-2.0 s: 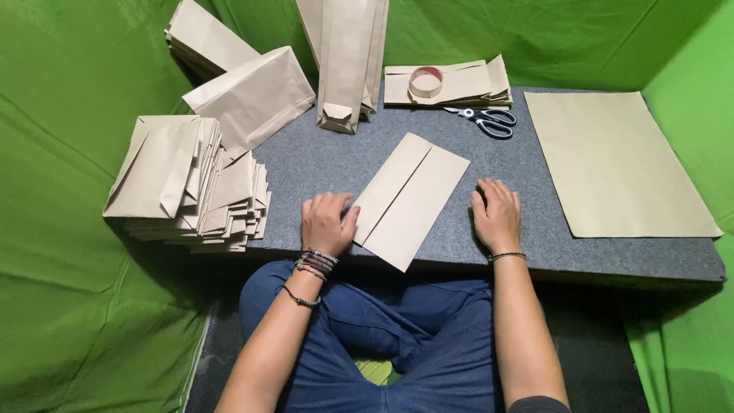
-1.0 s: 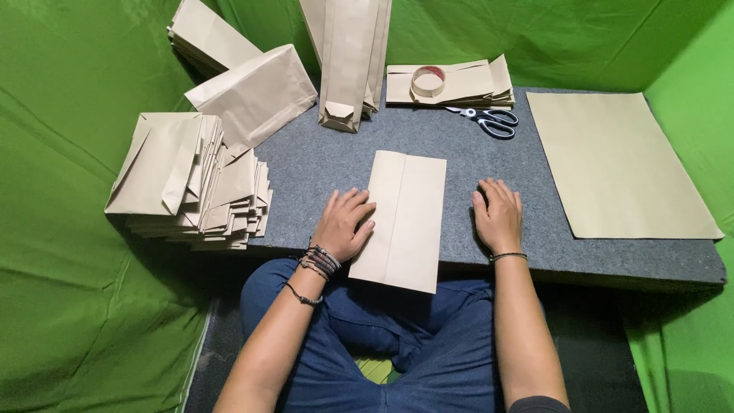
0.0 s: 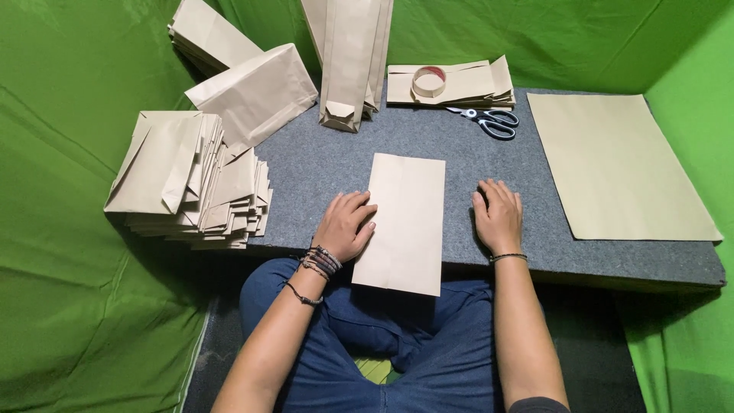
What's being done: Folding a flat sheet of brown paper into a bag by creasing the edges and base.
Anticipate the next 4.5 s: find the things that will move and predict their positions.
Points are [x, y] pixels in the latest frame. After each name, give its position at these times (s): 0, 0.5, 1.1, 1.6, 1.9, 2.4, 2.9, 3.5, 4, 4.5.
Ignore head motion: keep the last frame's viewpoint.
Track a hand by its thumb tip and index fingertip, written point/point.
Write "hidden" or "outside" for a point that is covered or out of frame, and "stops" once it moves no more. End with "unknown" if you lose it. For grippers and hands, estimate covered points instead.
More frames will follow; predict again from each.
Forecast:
right hand: [474, 194]/[479, 184] [474, 194]/[479, 184] [473, 195]/[479, 184] [474, 194]/[479, 184] [474, 194]/[479, 184] [434, 217]/[439, 200] stops

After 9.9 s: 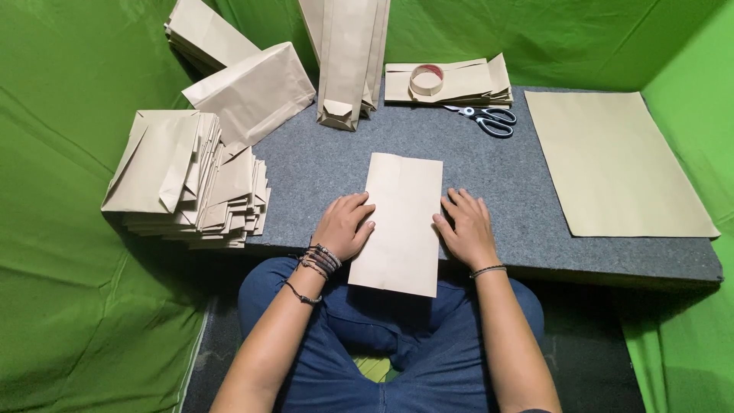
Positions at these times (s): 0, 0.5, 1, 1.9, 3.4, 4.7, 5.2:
right hand: [433, 216]/[441, 200] [435, 218]/[438, 202] [436, 215]/[442, 199] [432, 218]/[441, 201] [433, 218]/[437, 203] [422, 187]/[438, 167] [427, 178]/[444, 162]

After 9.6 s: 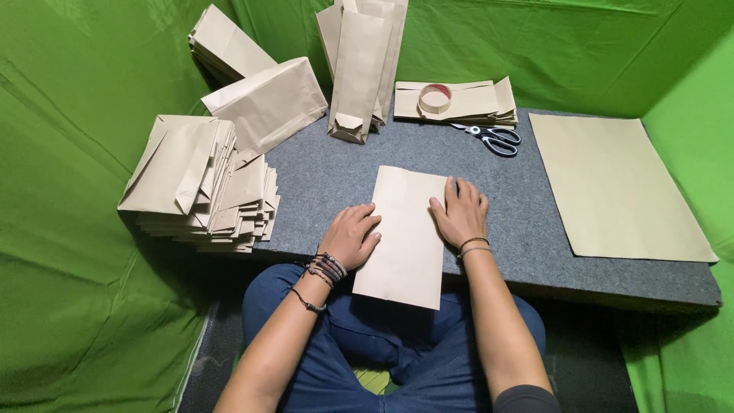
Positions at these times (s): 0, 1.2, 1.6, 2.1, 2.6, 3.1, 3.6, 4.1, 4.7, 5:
folded brown paper sheet: [405, 235] [405, 234] [405, 234] [404, 232] [401, 225] [398, 223] [394, 216] stops
left hand: [378, 235]/[379, 219] [379, 234]/[381, 217] [379, 233]/[380, 217] [379, 233]/[380, 216] [378, 230]/[374, 212] [378, 230]/[371, 212] [377, 226]/[366, 209] [390, 251]/[383, 215] stops
right hand: [431, 198]/[448, 181] [427, 219]/[450, 201] [427, 223]/[453, 205] [423, 234]/[443, 212] [422, 238]/[441, 219] [414, 249]/[435, 225] [414, 250]/[434, 230] [416, 252]/[437, 229] [414, 266]/[426, 239] [426, 265]/[441, 240]

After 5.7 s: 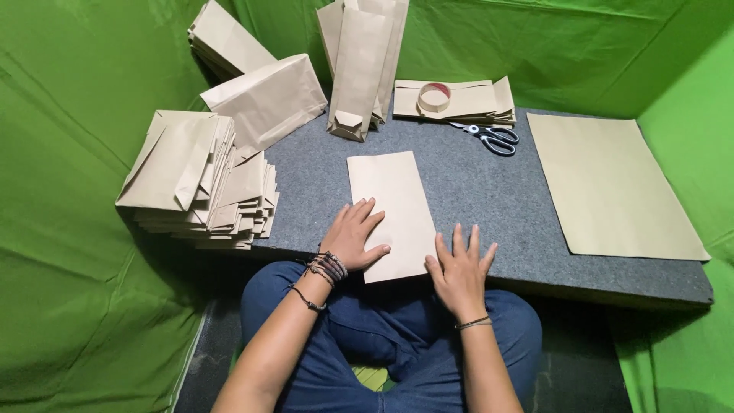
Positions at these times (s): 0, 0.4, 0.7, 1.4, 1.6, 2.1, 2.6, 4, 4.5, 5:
right hand: [428, 258]/[437, 239] [430, 255]/[439, 238] [424, 257]/[436, 237] [425, 257]/[449, 236] [432, 252]/[458, 234] [419, 221]/[431, 205] [402, 198]/[413, 180] [401, 170]/[414, 157] [407, 171]/[420, 158] [409, 197]/[420, 182]

